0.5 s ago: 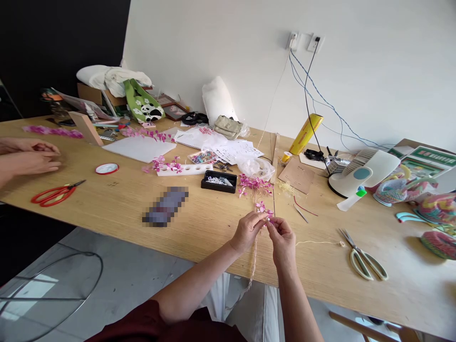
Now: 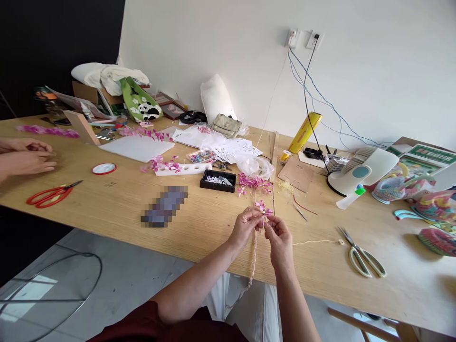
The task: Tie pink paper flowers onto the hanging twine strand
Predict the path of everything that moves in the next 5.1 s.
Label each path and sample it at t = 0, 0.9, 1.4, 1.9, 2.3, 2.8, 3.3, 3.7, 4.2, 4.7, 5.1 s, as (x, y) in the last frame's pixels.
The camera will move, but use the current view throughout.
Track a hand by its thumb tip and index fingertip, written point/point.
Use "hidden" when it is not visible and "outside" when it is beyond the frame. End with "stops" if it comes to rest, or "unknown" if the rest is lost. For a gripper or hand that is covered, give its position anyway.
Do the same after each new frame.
left hand: (264, 217)/(265, 219) (263, 218)/(262, 219) (263, 217)/(263, 218) (267, 226)/(273, 225) (271, 228)/(276, 228) (264, 214)/(263, 215) (259, 210)/(258, 211) (257, 209)/(256, 209) (255, 207)/(255, 205) stops
right hand: (265, 223)/(267, 218) (262, 224)/(263, 230) (267, 226)/(266, 227) (278, 232)/(278, 223) (277, 231)/(275, 227) (283, 246)/(279, 243) (274, 221)/(274, 223) (271, 216)/(272, 220) (283, 218)/(281, 219) (293, 212)/(291, 210) (289, 215)/(287, 211)

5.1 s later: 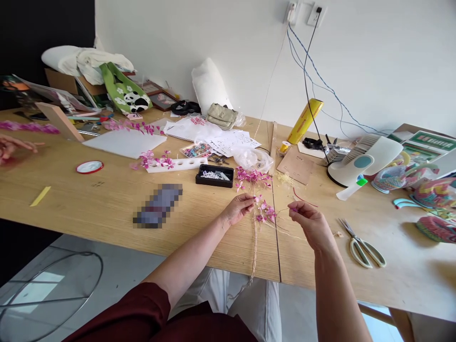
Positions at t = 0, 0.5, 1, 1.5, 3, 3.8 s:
left hand: (254, 202)/(253, 201) (255, 202)/(254, 201) (256, 203)/(257, 202) (255, 204)/(258, 204) (257, 206)/(259, 205) (260, 205)/(262, 207)
right hand: (290, 212)/(289, 207) (283, 210)/(279, 210) (264, 205)/(260, 207) (261, 204)/(258, 206) (263, 205)/(260, 205) (262, 205)/(263, 208)

